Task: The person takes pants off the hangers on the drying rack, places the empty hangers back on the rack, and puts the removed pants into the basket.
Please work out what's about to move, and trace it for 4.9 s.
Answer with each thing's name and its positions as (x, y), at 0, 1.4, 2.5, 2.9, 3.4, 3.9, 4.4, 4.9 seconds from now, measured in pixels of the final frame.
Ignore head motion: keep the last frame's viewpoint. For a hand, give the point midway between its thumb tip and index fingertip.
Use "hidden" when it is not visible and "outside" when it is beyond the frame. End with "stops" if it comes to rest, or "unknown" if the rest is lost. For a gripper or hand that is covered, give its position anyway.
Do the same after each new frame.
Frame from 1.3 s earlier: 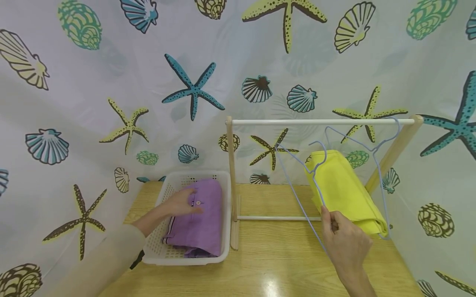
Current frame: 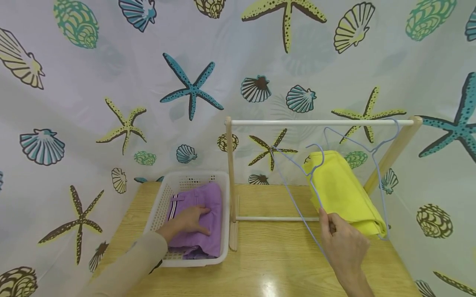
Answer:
left hand: (213, 218) (197, 220) (196, 226) (196, 226) (197, 220) (206, 203) (219, 187) (230, 181)

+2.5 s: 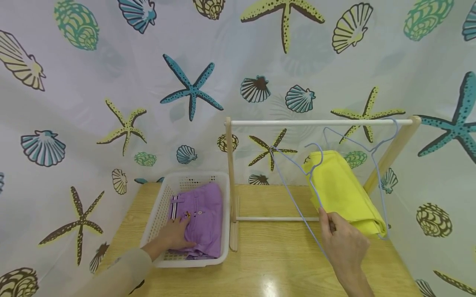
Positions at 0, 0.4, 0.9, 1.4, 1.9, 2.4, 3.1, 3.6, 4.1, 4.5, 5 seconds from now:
blue wire hanger: (305, 194) (304, 194) (303, 194) (303, 194) (304, 194) (304, 194) (304, 193) (302, 190) (301, 188) (298, 185) (296, 180)
left hand: (197, 226) (197, 226) (197, 221) (206, 203) (219, 187) (230, 181) (234, 176) stops
right hand: (320, 214) (319, 214) (319, 214) (319, 214) (320, 214) (319, 214) (319, 214) (317, 212) (316, 210) (315, 207) (315, 201)

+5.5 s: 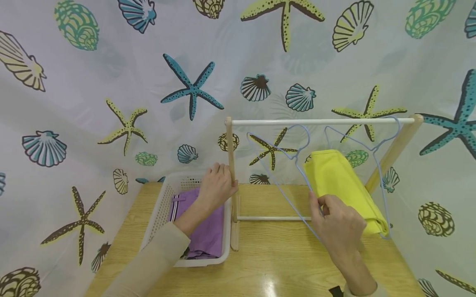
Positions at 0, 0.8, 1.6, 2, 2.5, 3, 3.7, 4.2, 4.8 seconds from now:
blue wire hanger: (289, 177) (286, 167) (286, 170) stops
right hand: (313, 198) (314, 185) (309, 183) (308, 185) (307, 186) (319, 182) (355, 173) (369, 173) (372, 178)

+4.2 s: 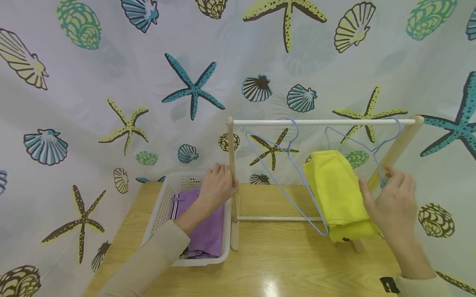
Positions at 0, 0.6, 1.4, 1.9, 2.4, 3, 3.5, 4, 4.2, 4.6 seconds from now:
blue wire hanger: (364, 169) (364, 169) (363, 169) (363, 170) (362, 171) (366, 167) (367, 169) (365, 175) (362, 178) (358, 184)
yellow pants: (339, 196) (339, 196) (344, 197) (347, 200) (351, 203) (354, 201) (359, 205) (360, 214) (358, 218) (356, 221)
right hand: (370, 174) (372, 179) (377, 180) (380, 180) (381, 180) (384, 177) (388, 181) (386, 188) (384, 191) (379, 197)

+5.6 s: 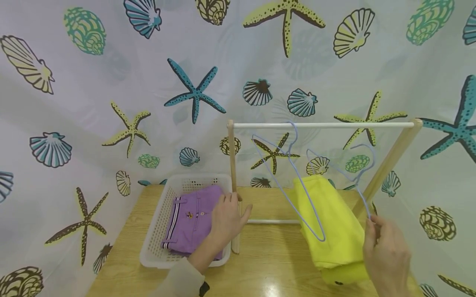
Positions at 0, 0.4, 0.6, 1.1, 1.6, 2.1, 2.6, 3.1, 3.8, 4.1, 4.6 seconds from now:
blue wire hanger: (345, 199) (341, 202) (339, 203) (338, 203) (336, 203) (330, 204) (330, 204) (334, 205) (333, 206) stops
yellow pants: (331, 229) (327, 231) (325, 232) (324, 233) (321, 231) (315, 232) (312, 232) (312, 235) (309, 233) (307, 231) (305, 230)
left hand: (247, 201) (263, 211) (269, 211) (280, 213) (293, 228) (301, 230) (302, 231) (301, 230) (296, 227) (295, 224) (292, 220)
right hand: (367, 216) (360, 219) (357, 219) (355, 221) (352, 221) (343, 222) (344, 222) (350, 222) (346, 220) stops

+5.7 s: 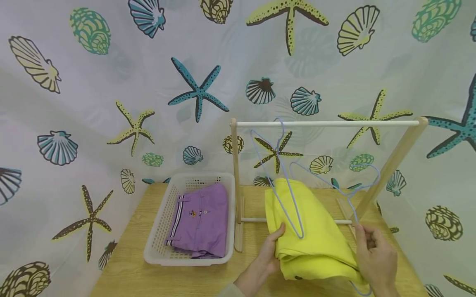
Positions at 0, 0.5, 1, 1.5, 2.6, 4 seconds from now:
yellow pants: (310, 232) (309, 233) (307, 235) (305, 238) (299, 244) (291, 243)
left hand: (288, 221) (286, 224) (282, 225) (278, 227) (272, 235) (260, 234)

